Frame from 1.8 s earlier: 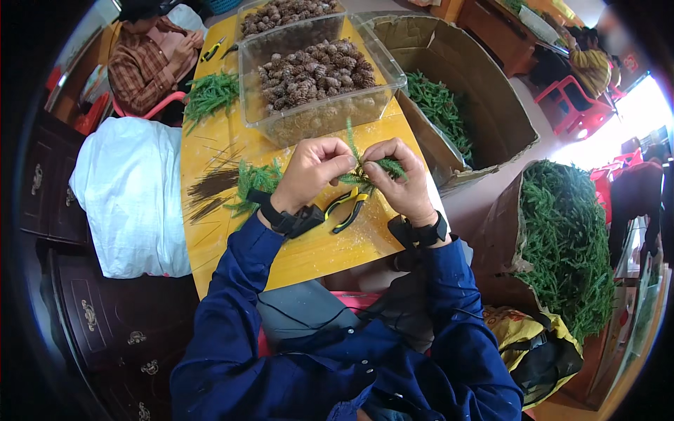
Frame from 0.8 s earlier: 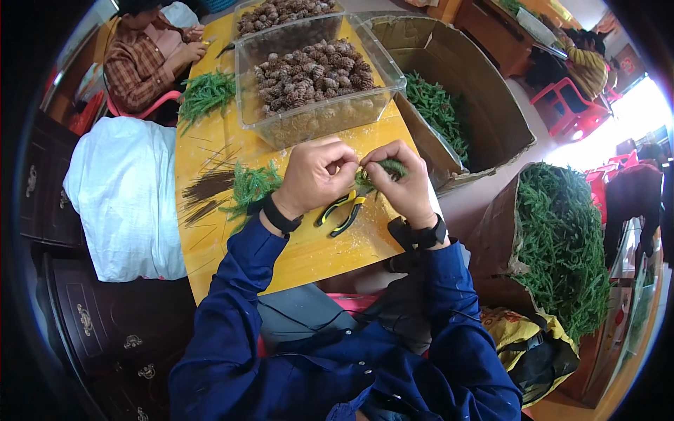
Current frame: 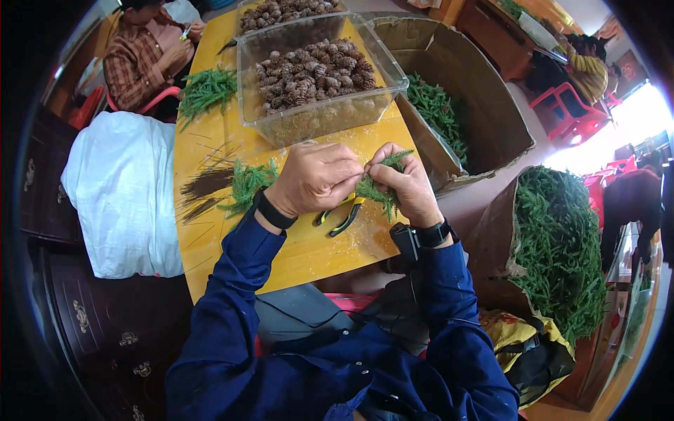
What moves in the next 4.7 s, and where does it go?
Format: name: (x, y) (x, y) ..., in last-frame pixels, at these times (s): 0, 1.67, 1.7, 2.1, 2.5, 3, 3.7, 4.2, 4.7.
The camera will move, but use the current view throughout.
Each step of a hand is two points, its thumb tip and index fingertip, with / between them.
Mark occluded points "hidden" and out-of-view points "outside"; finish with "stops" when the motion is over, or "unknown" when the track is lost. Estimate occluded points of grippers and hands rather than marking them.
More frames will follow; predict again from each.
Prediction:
green artificial pine sprig: (377, 184) (396, 159) (397, 158) (402, 159) (400, 162) (398, 166) (394, 167) (407, 162) (414, 166)
yellow and black needle-nose pliers: (350, 205) (348, 200) (344, 198) (328, 178) (356, 160) (364, 159) (357, 159) (359, 158) (363, 158)
left hand: (353, 170)/(357, 170) (340, 223)/(332, 197) (336, 222)/(328, 196) (316, 213)/(336, 193) (339, 189)/(358, 166) (348, 187)/(367, 168) (343, 186)/(351, 167) (337, 176)/(359, 146) (340, 173)/(367, 141)
right hand: (375, 169)/(377, 164) (398, 145)/(404, 141) (401, 144)/(407, 139) (408, 143)/(414, 139) (397, 149)/(404, 145) (391, 152)/(397, 147) (389, 153)/(395, 148) (414, 143)/(412, 140) (420, 145)/(413, 141)

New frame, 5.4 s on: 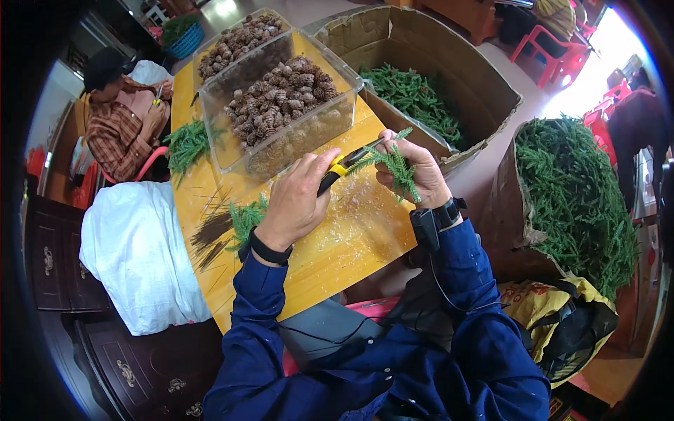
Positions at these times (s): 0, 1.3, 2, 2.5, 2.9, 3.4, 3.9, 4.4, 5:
yellow and black needle-nose pliers: (335, 171) (335, 171) (335, 172) (339, 173) (340, 172) (350, 183) (345, 202) (341, 192) (343, 192)
left hand: (322, 189)/(337, 152) (328, 190)/(338, 153) (328, 188)/(336, 153) (337, 190)/(342, 157) (339, 186)/(339, 158) (353, 204)/(361, 191) (338, 223)/(363, 217) (337, 218)/(359, 197) (339, 216)/(360, 195)

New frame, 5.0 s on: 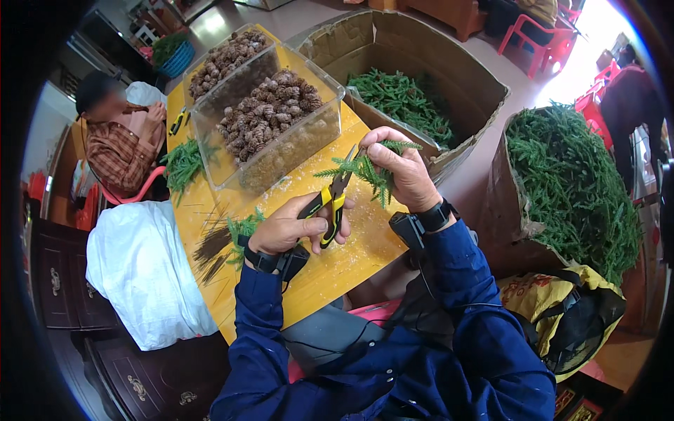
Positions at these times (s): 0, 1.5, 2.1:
green artificial pine sprig: (366, 168) (371, 182) (384, 181)
yellow and black needle-nose pliers: (332, 200) (333, 219) (308, 261)
left hand: (328, 223)/(350, 201) (323, 234)/(356, 229) (309, 287)/(319, 267)
right hand: (371, 149)/(365, 143) (369, 165)/(363, 160) (379, 169)/(374, 162)

